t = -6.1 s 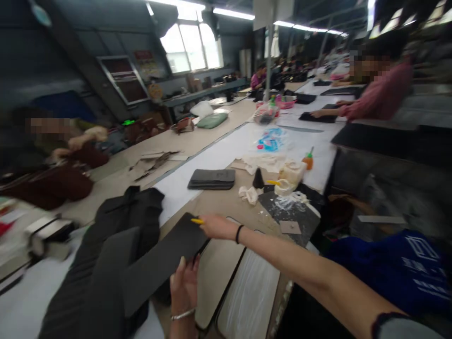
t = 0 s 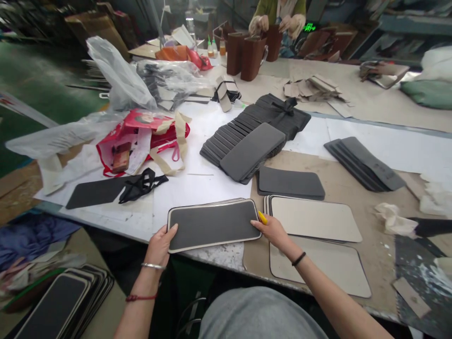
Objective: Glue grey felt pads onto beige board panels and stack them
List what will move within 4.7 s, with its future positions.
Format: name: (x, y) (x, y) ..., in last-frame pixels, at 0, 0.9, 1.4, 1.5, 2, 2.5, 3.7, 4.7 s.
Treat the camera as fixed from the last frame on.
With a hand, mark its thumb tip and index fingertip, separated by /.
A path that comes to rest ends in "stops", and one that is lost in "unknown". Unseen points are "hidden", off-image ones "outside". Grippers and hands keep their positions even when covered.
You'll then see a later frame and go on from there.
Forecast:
yellow-handled glue brush: (263, 218) (256, 216) (258, 215) (258, 215) (257, 216) (241, 211) (223, 205) (265, 213)
left hand: (178, 226)/(179, 221) (172, 223)/(171, 227) (173, 224)/(169, 229) (173, 223)/(169, 229) (181, 224)/(176, 218) (209, 241)/(211, 224) (210, 240)/(210, 224) (171, 233)/(168, 224)
right hand: (252, 221)/(254, 224) (248, 218)/(252, 223) (249, 218)/(253, 223) (249, 217)/(253, 222) (251, 217)/(254, 221) (244, 212)/(239, 204) (224, 206)/(219, 206) (259, 216)/(263, 218)

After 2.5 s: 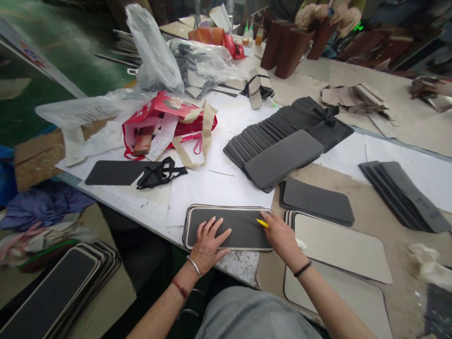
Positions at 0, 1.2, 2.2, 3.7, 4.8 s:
yellow-handled glue brush: (264, 224) (245, 213) (290, 232) (279, 241) (275, 224)
left hand: (226, 249)/(231, 231) (227, 248)/(229, 231) (190, 234)/(187, 222) (188, 237)/(185, 237) (193, 226)/(186, 225)
right hand: (268, 226)/(262, 215) (247, 215)/(240, 213) (284, 233)/(287, 236) (272, 242)/(276, 246) (270, 225)/(275, 228)

